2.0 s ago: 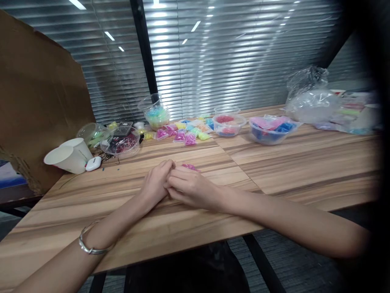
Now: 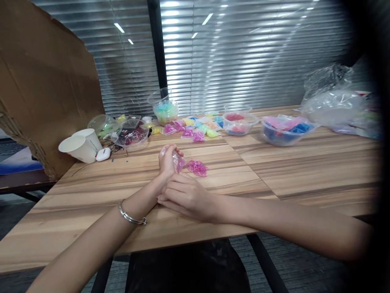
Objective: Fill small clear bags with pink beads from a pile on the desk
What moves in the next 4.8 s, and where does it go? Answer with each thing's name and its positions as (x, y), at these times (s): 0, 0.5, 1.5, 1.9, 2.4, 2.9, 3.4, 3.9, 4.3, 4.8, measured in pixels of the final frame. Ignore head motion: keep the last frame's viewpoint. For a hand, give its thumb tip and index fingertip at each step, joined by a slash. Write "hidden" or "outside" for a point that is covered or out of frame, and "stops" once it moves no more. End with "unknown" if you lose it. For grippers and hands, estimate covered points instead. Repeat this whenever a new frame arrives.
right hand: (161, 201)/(165, 201) (161, 201)/(164, 201) (163, 206)/(166, 204) (160, 206)/(162, 207) (162, 204)/(163, 206) (162, 201)/(163, 203) (158, 208)/(161, 211) (160, 197)/(163, 201) (157, 204)/(162, 205) (157, 206)/(160, 208)

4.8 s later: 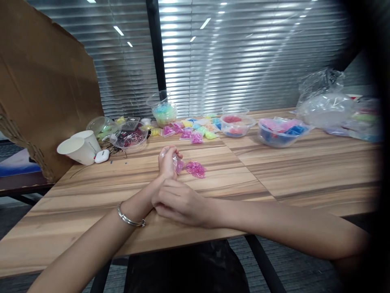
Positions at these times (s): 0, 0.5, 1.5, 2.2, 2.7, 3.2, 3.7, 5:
small clear plastic bag with pink beads: (177, 164) (174, 161) (175, 153) (177, 154) (168, 164) (170, 164) (170, 160) (175, 160)
left hand: (178, 147)/(175, 148) (175, 145)/(172, 150) (191, 153)/(181, 150) (186, 154)/(182, 151) (174, 149)/(169, 148) (177, 151)/(172, 149) (178, 150)/(173, 150) (186, 159)/(185, 156)
right hand: (156, 207)/(159, 210) (172, 187)/(166, 182) (192, 149)/(193, 143) (186, 153)/(186, 151) (199, 209)/(193, 208) (187, 194)/(186, 198) (180, 186)/(173, 191) (183, 152)/(181, 158)

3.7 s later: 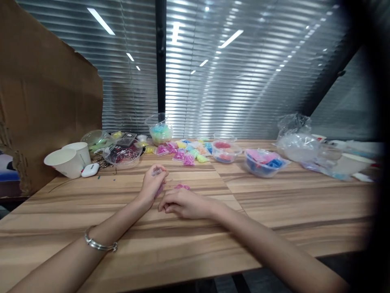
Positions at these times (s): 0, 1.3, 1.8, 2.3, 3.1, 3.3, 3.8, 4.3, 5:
small clear plastic bag with pink beads: (160, 181) (165, 181) (155, 173) (153, 185) (168, 177) (167, 176) (168, 176) stops
pile of loose pink beads: (183, 187) (183, 187) (183, 187) (187, 197) (183, 194) stops
left hand: (170, 171)/(165, 170) (177, 180)/(176, 178) (164, 167)/(164, 165) (160, 166)/(157, 163) (177, 178)/(168, 164) (176, 177)/(169, 167) (176, 178)/(170, 166) (180, 183)/(177, 167) (179, 179)/(175, 168)
right hand: (168, 210)/(159, 216) (174, 174)/(171, 179) (174, 171)/(170, 170) (192, 209)/(168, 192) (177, 187)/(171, 188) (176, 184)/(171, 184) (177, 173)/(173, 171) (178, 169)/(173, 167) (178, 170)/(173, 167)

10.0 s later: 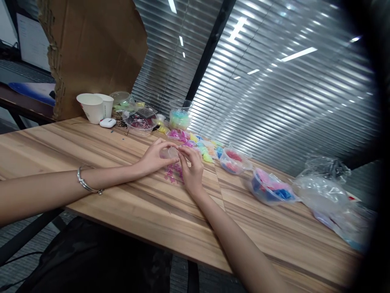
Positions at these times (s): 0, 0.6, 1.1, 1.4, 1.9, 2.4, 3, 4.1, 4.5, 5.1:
small clear plastic bag with pink beads: (171, 154) (172, 155) (173, 157) (170, 156) (166, 153) (164, 151) stops
left hand: (177, 159)/(177, 147) (178, 157)/(181, 147) (178, 160)/(183, 151) (172, 154)/(180, 150) (176, 152)/(180, 151) stops

